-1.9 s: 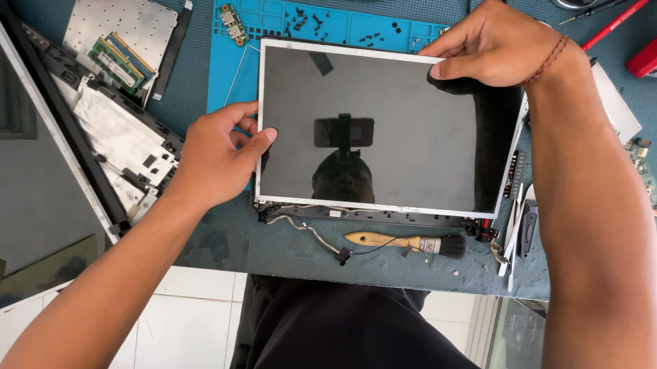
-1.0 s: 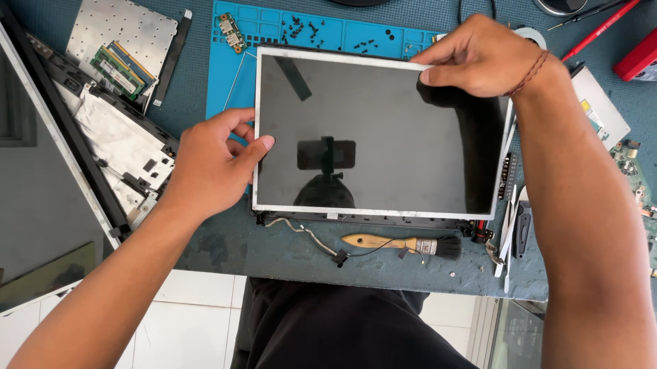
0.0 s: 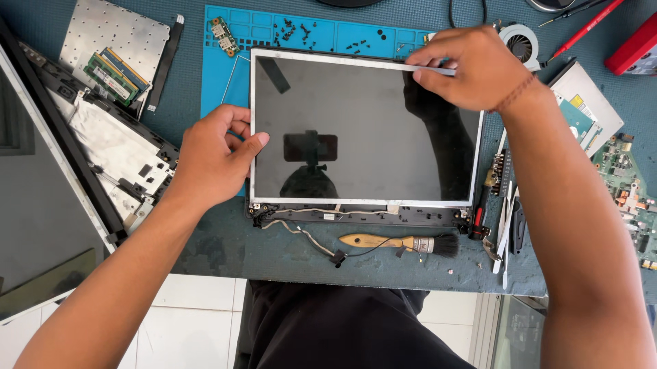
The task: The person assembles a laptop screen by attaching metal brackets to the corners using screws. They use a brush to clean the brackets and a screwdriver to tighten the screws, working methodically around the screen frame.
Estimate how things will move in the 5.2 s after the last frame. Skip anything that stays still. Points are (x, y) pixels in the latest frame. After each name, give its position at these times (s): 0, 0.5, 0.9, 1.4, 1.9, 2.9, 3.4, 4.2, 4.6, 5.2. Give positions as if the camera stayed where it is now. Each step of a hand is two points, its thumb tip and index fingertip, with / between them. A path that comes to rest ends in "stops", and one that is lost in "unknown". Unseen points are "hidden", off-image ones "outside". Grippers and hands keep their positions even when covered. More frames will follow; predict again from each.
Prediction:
long metal hinge bracket: (499, 154) (499, 154) (499, 154) (499, 154) (499, 154) (499, 154) (613, 197) outside (591, 151) (598, 175)
red and black screwdriver: (483, 201) (483, 201) (483, 201) (483, 201) (483, 201) (483, 201) (479, 208) (496, 212) (466, 176) (458, 199)
black screwdriver bit holder: (501, 172) (501, 172) (501, 172) (501, 172) (501, 172) (501, 172) (501, 172) (541, 185) (511, 187) (521, 193)
left hand: (264, 137)/(254, 123) (264, 137)/(259, 117) (265, 140)/(257, 112) (271, 139)/(254, 114) (294, 148)/(274, 116) (503, 217)/(497, 217) (543, 218)/(512, 194) (551, 217)/(552, 202) (522, 184)/(520, 160) (507, 207)/(508, 185)
right hand: (418, 73)/(411, 64) (467, 155)/(477, 150) (473, 149)/(473, 151) (464, 151)/(479, 161) (523, 172)/(530, 170) (489, 229)/(497, 220) (495, 233)/(503, 229) (570, 191)/(565, 169) (532, 190)/(541, 170) (507, 245)/(545, 219)

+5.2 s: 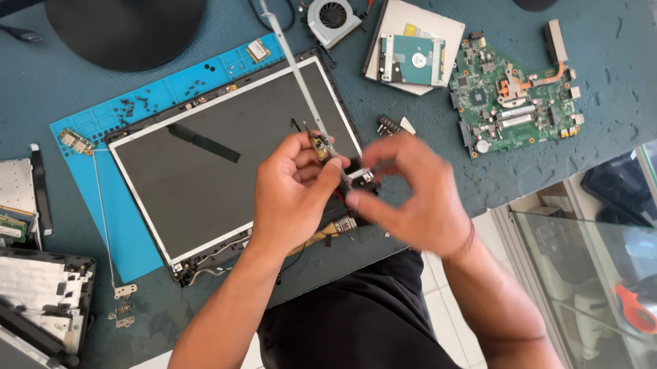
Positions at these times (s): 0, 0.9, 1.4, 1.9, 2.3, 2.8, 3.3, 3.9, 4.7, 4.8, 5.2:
long metal hinge bracket: (313, 111) (425, 116) (428, 105) (366, 118) (232, 141) (190, 186) (138, 203) (296, 193) (338, 151) (364, 135) (342, 127)
wooden-handled brush: (326, 232) (326, 232) (326, 232) (326, 232) (326, 232) (326, 232) (324, 230) (442, 268) (441, 245) (520, 240) (530, 268)
red and black screwdriver: (331, 169) (379, 163) (385, 169) (377, 150) stops
left hand: (337, 161)/(333, 141) (388, 146)/(379, 147) (389, 141)/(381, 108) (380, 169)/(382, 161) (251, 188)/(262, 184) (272, 237)/(276, 226) (243, 242)/(251, 238) (350, 223)/(360, 228) (355, 217)/(358, 217) (357, 216)/(362, 214) (377, 201)/(370, 209)
right hand: (349, 196)/(362, 157) (432, 161)/(428, 157) (435, 155)/(436, 149) (383, 187)/(386, 180) (341, 194)/(332, 186) (319, 259)/(316, 231) (331, 239)/(321, 231) (408, 285)/(408, 282) (407, 266)/(410, 265) (470, 241)/(472, 233) (483, 249)/(496, 241)

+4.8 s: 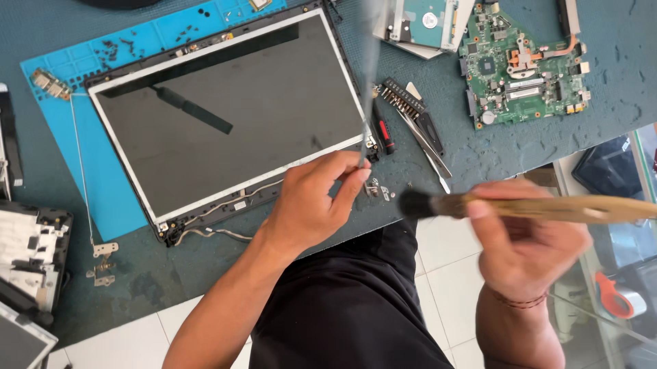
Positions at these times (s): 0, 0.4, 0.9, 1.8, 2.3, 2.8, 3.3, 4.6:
long metal hinge bracket: (368, 92) (346, 82) (360, 80) (344, 75) (327, 76) (328, 83) (341, 114) (296, 172)
wooden-handled brush: (524, 207) (533, 234) (455, 223) (504, 215) (448, 218) (549, 202) (501, 210) (445, 224)
left hand: (359, 171)/(364, 169) (380, 157)/(372, 166) (388, 153)/(378, 161) (396, 153)/(385, 163) (397, 150)/(388, 166) (394, 167)/(395, 175) (392, 165)/(396, 168) (378, 170)/(387, 173)
right hand: (478, 199)/(480, 191) (492, 204)/(506, 196) (423, 209)/(424, 210) (470, 193)/(472, 187) (431, 202)/(433, 206) (535, 197)/(527, 179) (470, 200)/(471, 189) (429, 221)/(425, 212)

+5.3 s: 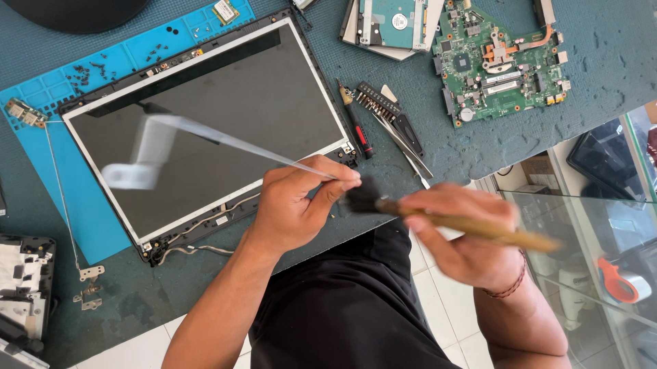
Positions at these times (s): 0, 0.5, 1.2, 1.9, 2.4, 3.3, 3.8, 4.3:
long metal hinge bracket: (251, 149) (214, 132) (233, 124) (210, 104) (98, 110) (219, 81) (327, 89) (328, 95)
wooden-handled brush: (452, 221) (458, 204) (426, 217) (424, 201) (350, 219) (327, 231) stops
left hand: (348, 181)/(352, 180) (337, 175)/(341, 176) (317, 137)/(315, 138) (318, 150)/(318, 147) (225, 141)/(225, 123) (291, 137)/(292, 125) (346, 156)/(353, 149) (352, 173)/(360, 165)
right hand: (410, 219)/(405, 206) (423, 205)/(421, 214) (391, 200)/(389, 199) (402, 196)/(399, 205) (340, 223)/(334, 211) (334, 200)/(339, 187) (352, 135)/(347, 125) (334, 121)/(334, 110)

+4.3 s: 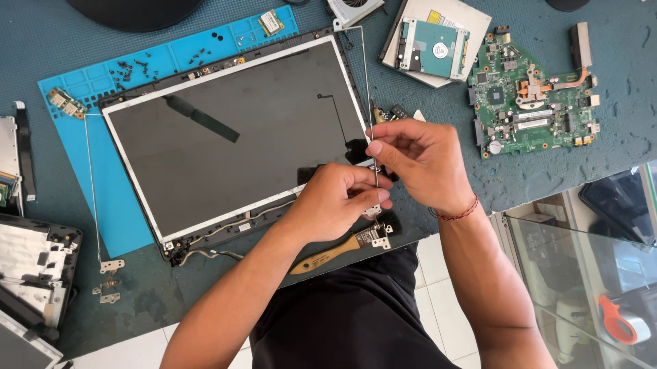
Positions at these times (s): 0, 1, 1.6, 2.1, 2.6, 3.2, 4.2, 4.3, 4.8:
LCD screen panel: (239, 137) (239, 137) (239, 137) (239, 137) (247, 135) (245, 121) (263, 121) (264, 121) (279, 122)
long metal hinge bracket: (370, 118) (387, 98) (383, 100) (379, 92) (382, 90) (366, 93) (378, 83) (395, 84) (396, 89)
left hand: (385, 197)/(392, 189) (376, 187)/(383, 176) (345, 137)/(344, 141) (347, 63)/(295, 51) (351, 51)/(297, 37) (349, 39)/(310, 30) (361, 25)/(311, 41) (362, 26)/(319, 43) (371, 18)/(331, 15)
right hand: (373, 144)/(373, 133) (384, 120)/(386, 104) (390, 134)/(387, 119) (384, 132)/(383, 119) (389, 134)/(387, 117) (383, 123)/(378, 110) (388, 146)/(387, 143) (394, 143)/(399, 147) (404, 156)/(420, 161)

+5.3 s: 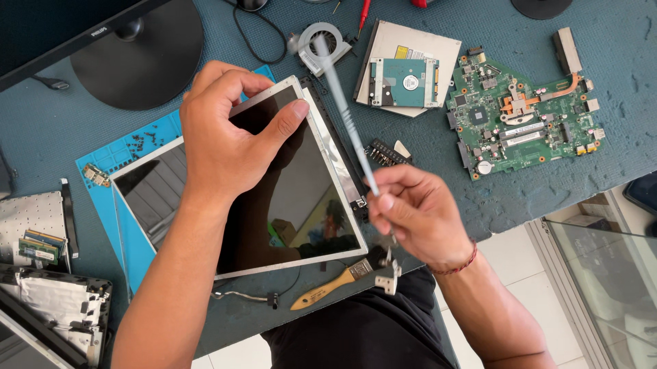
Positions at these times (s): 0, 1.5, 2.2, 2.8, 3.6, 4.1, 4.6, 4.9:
LCD screen panel: (248, 184) (248, 180) (247, 180) (256, 186) (262, 185) (261, 186) (256, 187) (249, 185)
long metal hinge bracket: (353, 138) (337, 164) (337, 160) (337, 159) (342, 161) stops
left hand: (303, 103)/(273, 101) (315, 101)/(277, 101) (320, 103)/(281, 86) (293, 80)/(285, 105) (299, 81)/(289, 101) (300, 85)/(304, 95) (303, 86)/(306, 98) (305, 86)/(305, 101)
right hand: (379, 202)/(371, 182) (365, 205)/(355, 184) (356, 205)/(351, 186) (356, 208)/(350, 192) (357, 212)/(356, 193) (357, 212)/(356, 192) (370, 203)/(366, 184) (367, 203)/(359, 198)

